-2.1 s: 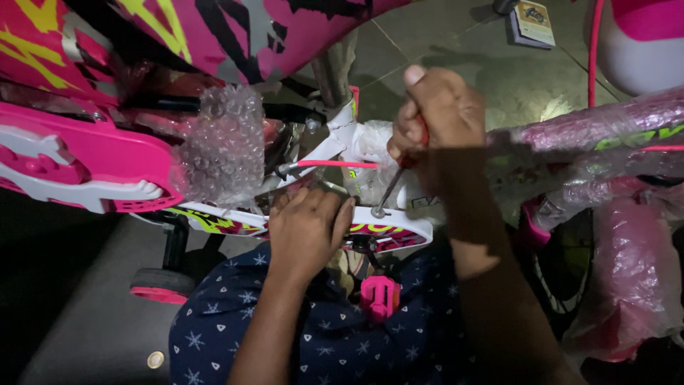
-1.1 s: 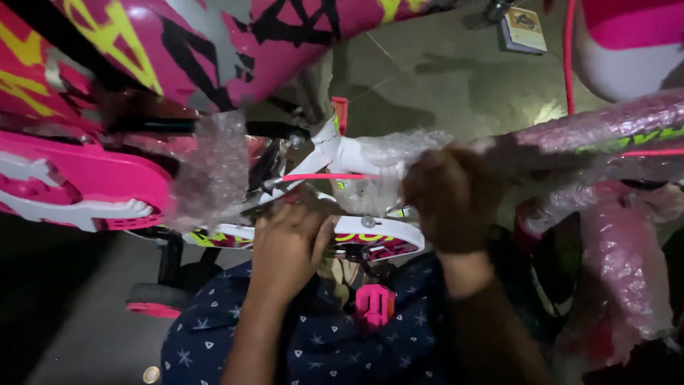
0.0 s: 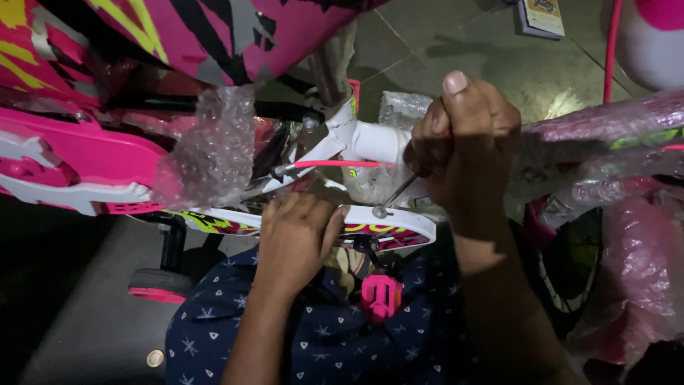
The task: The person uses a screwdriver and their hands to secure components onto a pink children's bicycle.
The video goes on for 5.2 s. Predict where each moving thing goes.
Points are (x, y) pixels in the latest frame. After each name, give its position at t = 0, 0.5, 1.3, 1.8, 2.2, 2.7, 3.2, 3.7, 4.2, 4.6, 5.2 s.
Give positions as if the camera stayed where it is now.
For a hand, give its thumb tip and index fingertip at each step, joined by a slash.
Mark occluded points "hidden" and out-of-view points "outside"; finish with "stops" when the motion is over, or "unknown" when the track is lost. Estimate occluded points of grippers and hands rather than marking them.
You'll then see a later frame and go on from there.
red-handled screwdriver: (430, 158) (428, 159) (440, 157) (443, 159) (463, 157) (458, 156) (449, 165) (434, 159) (420, 154) (424, 154) (416, 158)
left hand: (343, 212)/(329, 216) (342, 213)/(329, 216) (344, 214)/(329, 218) (345, 215)/(330, 215) (372, 230)/(376, 192) (364, 242)/(378, 204) (365, 230)/(354, 204) (361, 228)/(345, 204) stops
right hand: (462, 82)/(448, 131) (462, 82)/(447, 130) (478, 79)/(466, 131) (503, 91)/(476, 142) (567, 90)/(512, 133) (553, 88)/(501, 130) (524, 88)/(490, 136) (485, 85)/(463, 146) (452, 75)/(438, 127) (466, 69)/(445, 123) (439, 75)/(428, 131)

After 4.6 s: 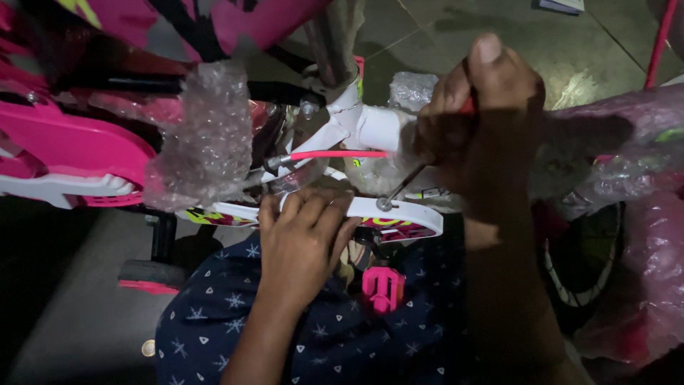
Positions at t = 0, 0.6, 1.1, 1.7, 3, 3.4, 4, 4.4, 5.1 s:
left hand: (357, 222)/(348, 196) (358, 220)/(348, 199) (357, 223)/(350, 198) (356, 221)/(348, 198) (366, 209)/(362, 188) (414, 186)/(400, 174) (421, 183)/(401, 183) (419, 183)/(393, 187) (372, 228)/(361, 197)
right hand: (494, 45)/(463, 110) (462, 53)/(443, 119) (485, 40)/(464, 101) (485, 40)/(466, 107) (444, 64)/(433, 112) (443, 47)/(433, 102) (498, 38)/(480, 63) (499, 30)/(452, 80) (487, 40)/(488, 81)

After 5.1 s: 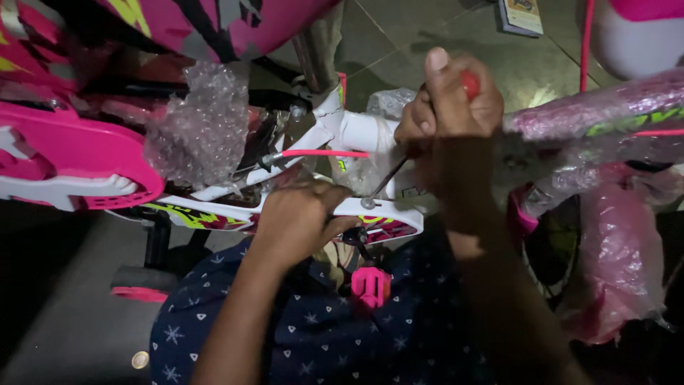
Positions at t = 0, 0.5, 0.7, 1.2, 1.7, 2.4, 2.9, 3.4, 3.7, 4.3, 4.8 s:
red-handled screwdriver: (417, 145) (407, 144) (407, 146) (409, 145) (410, 145) (409, 145) (406, 147) (405, 143) (404, 143) (403, 145) (381, 145)
right hand: (438, 56)/(444, 89) (426, 58)/(431, 90) (421, 61)/(428, 91) (423, 62)/(426, 93) (423, 63)/(431, 97) (419, 63)/(423, 98) (413, 67)/(420, 96) (421, 55)/(428, 90) (415, 55)/(426, 92) (409, 63)/(418, 94) (357, 105)/(363, 106)

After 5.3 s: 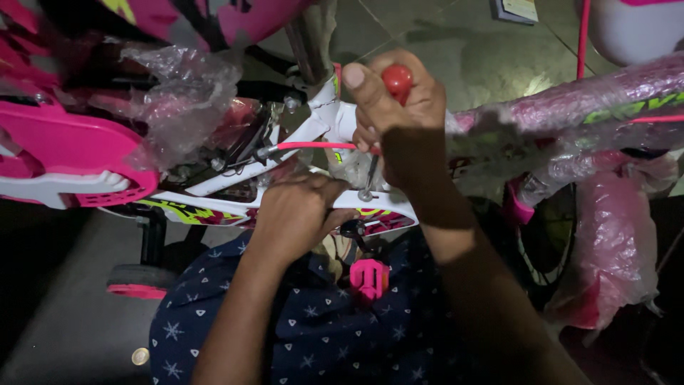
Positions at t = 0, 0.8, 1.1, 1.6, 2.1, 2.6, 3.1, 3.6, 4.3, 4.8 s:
red-handled screwdriver: (382, 135) (382, 131) (396, 138) (401, 134) (411, 135) (399, 137) (389, 138) (383, 132) (374, 137) (404, 137)
right hand: (354, 72)/(372, 87) (361, 64)/(376, 79) (389, 60)/(397, 83) (424, 84)/(405, 84) (408, 92)/(412, 115) (394, 88)/(403, 109) (381, 104)/(387, 100) (360, 90)/(371, 106) (339, 94)/(359, 118) (403, 75)/(399, 100)

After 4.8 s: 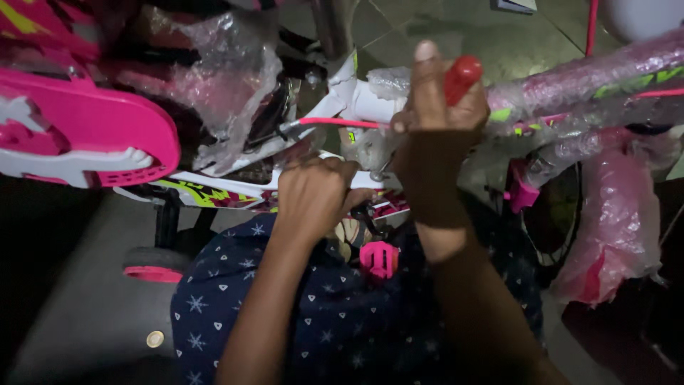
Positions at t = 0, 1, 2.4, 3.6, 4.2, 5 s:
red-handled screwdriver: (426, 120) (462, 113) (429, 112) (420, 109) (412, 108) (422, 109)
left hand: (370, 197)/(346, 182) (354, 174)/(354, 168) (361, 205)/(355, 170) (361, 204)/(354, 170) (368, 196)/(355, 170) (382, 168)/(380, 158)
right hand: (428, 57)/(421, 83) (469, 75)/(501, 32) (422, 131)/(459, 49) (422, 119)/(440, 56) (413, 113)/(430, 55) (420, 111)/(442, 48)

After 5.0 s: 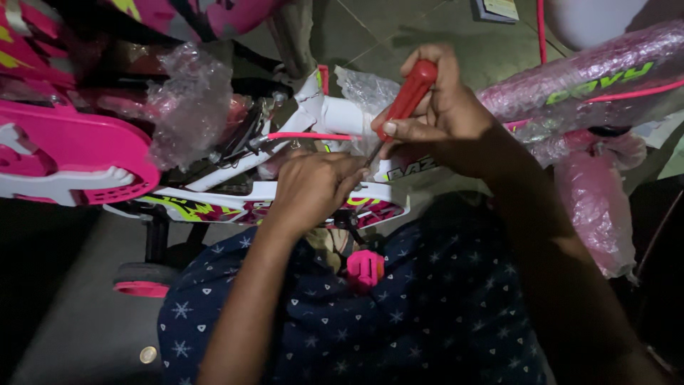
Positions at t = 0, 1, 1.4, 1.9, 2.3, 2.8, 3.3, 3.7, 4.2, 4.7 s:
red-handled screwdriver: (394, 120) (404, 122) (456, 120) (566, 173) outside (606, 283) (561, 275) (532, 236) (617, 268) (420, 130)
left hand: (362, 176)/(361, 167) (362, 174)/(362, 165) (343, 192)/(340, 172) (346, 206)/(349, 185) (341, 198)/(341, 173) (335, 196)/(327, 179) (331, 197)/(327, 176) (328, 193)/(319, 173) (338, 199)/(315, 178) (351, 206)/(323, 183)
right hand: (392, 122)/(409, 64) (394, 121)/(430, 98) (454, 121)/(456, 112) (600, 165)/(583, 158) outside/(683, 257) (586, 284)/(607, 273) (547, 278)/(568, 254) (516, 235)/(542, 230) (605, 263)/(619, 257) (428, 74)/(428, 112)

